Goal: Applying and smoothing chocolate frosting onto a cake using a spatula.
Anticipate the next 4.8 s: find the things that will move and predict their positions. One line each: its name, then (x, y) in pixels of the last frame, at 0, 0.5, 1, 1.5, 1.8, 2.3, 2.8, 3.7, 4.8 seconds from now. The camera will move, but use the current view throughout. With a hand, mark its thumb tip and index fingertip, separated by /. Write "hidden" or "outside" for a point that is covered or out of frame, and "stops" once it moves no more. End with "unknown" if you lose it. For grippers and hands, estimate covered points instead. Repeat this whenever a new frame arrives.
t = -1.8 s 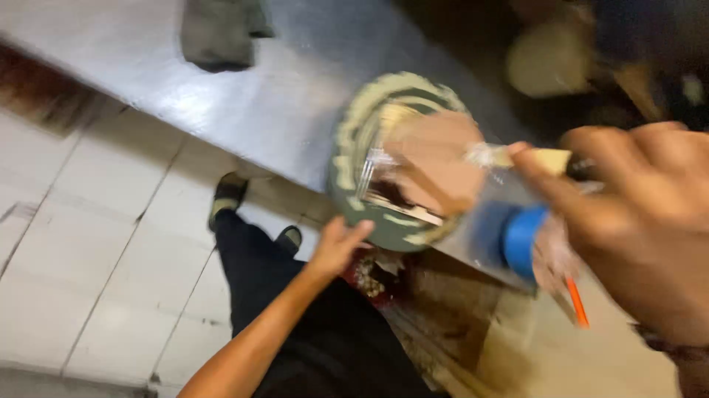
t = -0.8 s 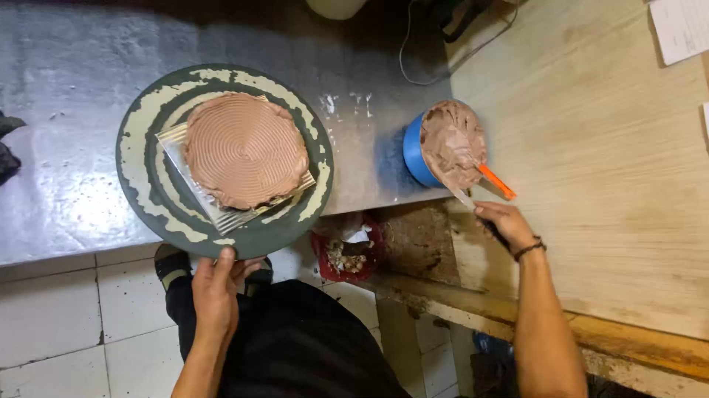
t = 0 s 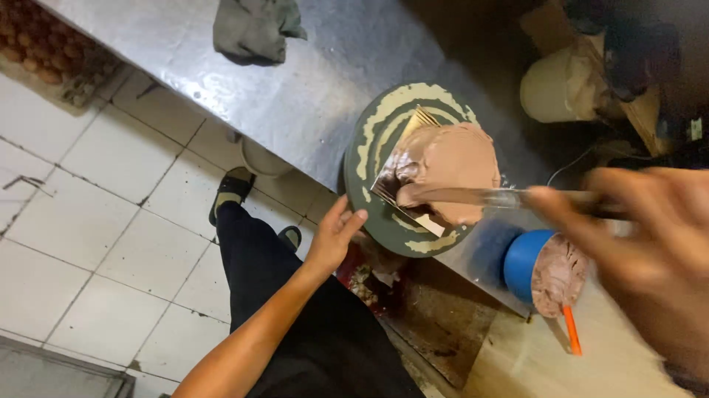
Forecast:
long metal frosting spatula: (515, 199) (452, 137) (456, 144) (441, 194) (446, 135) (453, 138) (446, 165) (443, 165) (447, 186)
worn green cake turntable: (419, 170) (414, 163) (414, 162) (410, 165) (412, 169) (410, 173) (409, 172) (412, 168) (408, 157)
chocolate frosted cake on gold board: (449, 174) (442, 167) (443, 166) (443, 162) (443, 171) (444, 177) (443, 175) (446, 171) (443, 153)
left hand: (362, 212)/(364, 191) (369, 220)/(372, 204) (376, 222)/(379, 213) (355, 199)/(347, 175) (363, 213)/(362, 199) (370, 226)/(374, 217) (381, 247)/(389, 244) (375, 234)/(384, 228) (356, 194)/(361, 181)
right hand: (569, 220)/(514, 175) (497, 163)/(474, 138) (489, 161)/(485, 132) (490, 201)/(456, 165) (483, 145)/(459, 120) (504, 153)/(470, 126) (497, 184)/(470, 154) (488, 176)/(480, 151) (490, 199)/(482, 168)

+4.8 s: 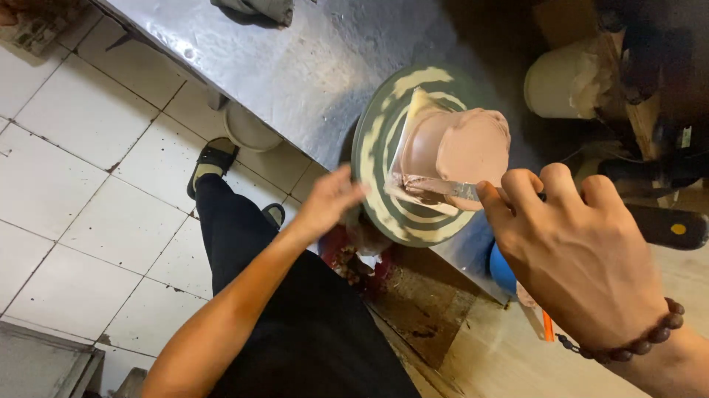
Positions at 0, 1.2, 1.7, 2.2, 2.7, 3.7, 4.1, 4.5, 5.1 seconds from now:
long metal frosting spatula: (471, 192) (480, 198) (524, 280) (501, 326) (507, 317) (471, 258) stops
worn green cake turntable: (422, 156) (425, 151) (438, 154) (416, 151) (414, 164) (416, 160) (418, 160) stops
chocolate frosted cake on gold board: (459, 155) (464, 154) (460, 156) (425, 142) (422, 156) (431, 151) (431, 150) (432, 153) (435, 155)
left hand: (366, 189)/(371, 176) (354, 166)/(358, 153) (364, 176)/(368, 158) (346, 138)/(349, 140) (348, 217)/(345, 216) (355, 247)/(355, 237) (354, 247)/(353, 236) (356, 246)/(354, 235) (359, 239)/(357, 231)
right hand: (516, 210)/(510, 177) (528, 220)/(518, 189) (571, 314)/(553, 287) (480, 353)/(503, 336) (486, 358)/(512, 342) (451, 310)/(471, 286) (449, 308)/(470, 285) (445, 306)/(468, 281) (445, 304)/(466, 280)

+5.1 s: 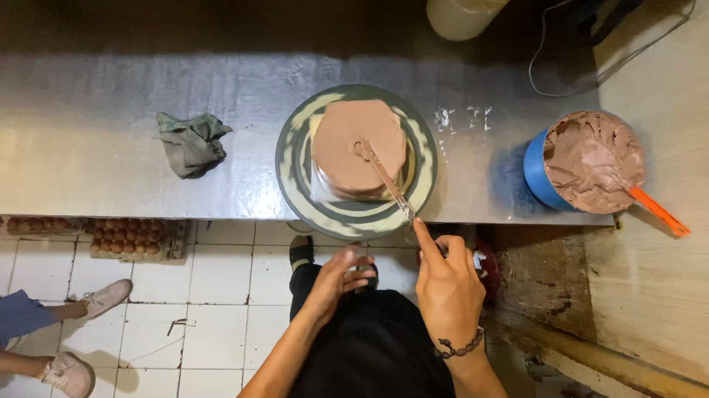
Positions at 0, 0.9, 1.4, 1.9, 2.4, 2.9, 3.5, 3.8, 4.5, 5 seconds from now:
long metal frosting spatula: (402, 203) (399, 206) (396, 206) (391, 205) (575, 224) (574, 259) (304, 166) (307, 176) (319, 176) (314, 180)
worn green cake turntable: (356, 161) (356, 163) (355, 164) (353, 165) (345, 170) (337, 171) (373, 167) (358, 165) (355, 164) (350, 163)
chocolate frosted cake on gold board: (358, 148) (361, 151) (356, 151) (355, 153) (351, 159) (343, 163) (393, 150) (375, 148) stops
left hand: (349, 253)/(360, 247) (328, 228)/(340, 233) (354, 248)/(363, 251) (369, 258)/(377, 252) (312, 249)/(313, 241) (318, 242)/(325, 240) (386, 255)/(396, 238) (361, 238)/(366, 218) (317, 228)/(339, 212) (361, 238)/(368, 219)
right hand: (424, 255)/(418, 222) (419, 256)/(412, 222) (417, 255)/(411, 223) (413, 254)/(405, 221) (536, 258)/(558, 231) (584, 297)/(599, 282) (334, 151)/(309, 138) (329, 159)/(310, 149) (349, 164)/(318, 151) (347, 170)/(313, 155)

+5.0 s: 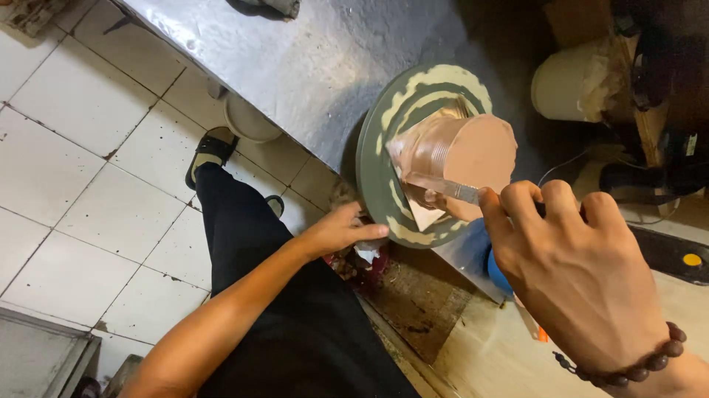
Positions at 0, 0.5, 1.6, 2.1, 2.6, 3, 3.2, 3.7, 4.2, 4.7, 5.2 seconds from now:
left hand: (382, 227)/(387, 208) (377, 205)/(375, 193) (359, 166)/(356, 152) (356, 162)/(364, 147) (371, 189)/(371, 171) (381, 216)/(385, 198) (360, 160)/(364, 141) (379, 210)/(382, 198) (381, 209)/(384, 196) (378, 206)/(381, 192) (380, 205)/(385, 185)

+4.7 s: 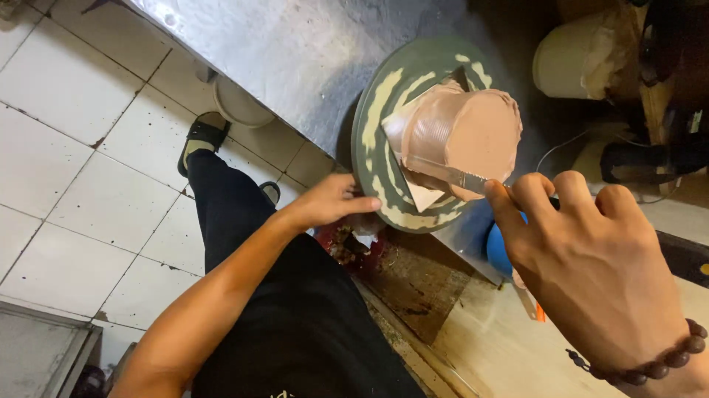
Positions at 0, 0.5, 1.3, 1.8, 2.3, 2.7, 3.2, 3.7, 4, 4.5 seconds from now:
long metal frosting spatula: (475, 182) (480, 183) (484, 185) (490, 189) (510, 267) (484, 291) (480, 338) (492, 292) (449, 315) (435, 249)
chocolate frosted cake on gold board: (464, 142) (468, 140) (468, 145) (471, 142) (445, 131) (437, 122) (437, 122) (437, 135) (452, 146) (456, 144)
left hand: (376, 197)/(379, 181) (378, 196)/(383, 174) (355, 139)/(356, 120) (323, 139)/(364, 157) (325, 163)/(332, 163) (340, 141)/(332, 147) (326, 132)/(310, 139) (319, 145)/(314, 146) (346, 112)/(347, 114) (338, 110)/(337, 114)
right hand: (534, 228)/(508, 174) (536, 224)/(514, 176) (536, 224)/(519, 179) (538, 221)/(550, 198) (545, 309)/(528, 274) (469, 306)/(469, 306) (458, 348)/(468, 353) (467, 308)/(487, 302) (438, 339)/(450, 331) (447, 286)/(453, 274)

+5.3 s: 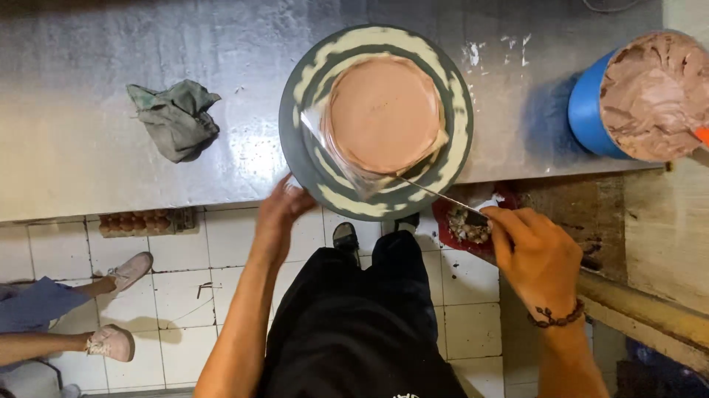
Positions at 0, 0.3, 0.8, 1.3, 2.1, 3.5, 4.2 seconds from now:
long metal frosting spatula: (460, 205) (463, 201) (464, 201) (467, 201) (477, 192) (571, 238) (469, 174)
chocolate frosted cake on gold board: (383, 115) (379, 111) (381, 111) (383, 110) (374, 111) (367, 105) (382, 99)
left hand: (296, 190)/(301, 171) (313, 203)/(318, 185) (302, 207)/(301, 183) (284, 207)/(283, 178) (290, 215)/(291, 186) (302, 185)/(305, 176) (286, 142)/(295, 132)
right hand: (494, 221)/(489, 209) (494, 217)/(491, 205) (494, 218)/(492, 205) (496, 216)/(493, 207) (515, 212)/(512, 201) (572, 271)/(575, 261) (478, 199)/(483, 182)

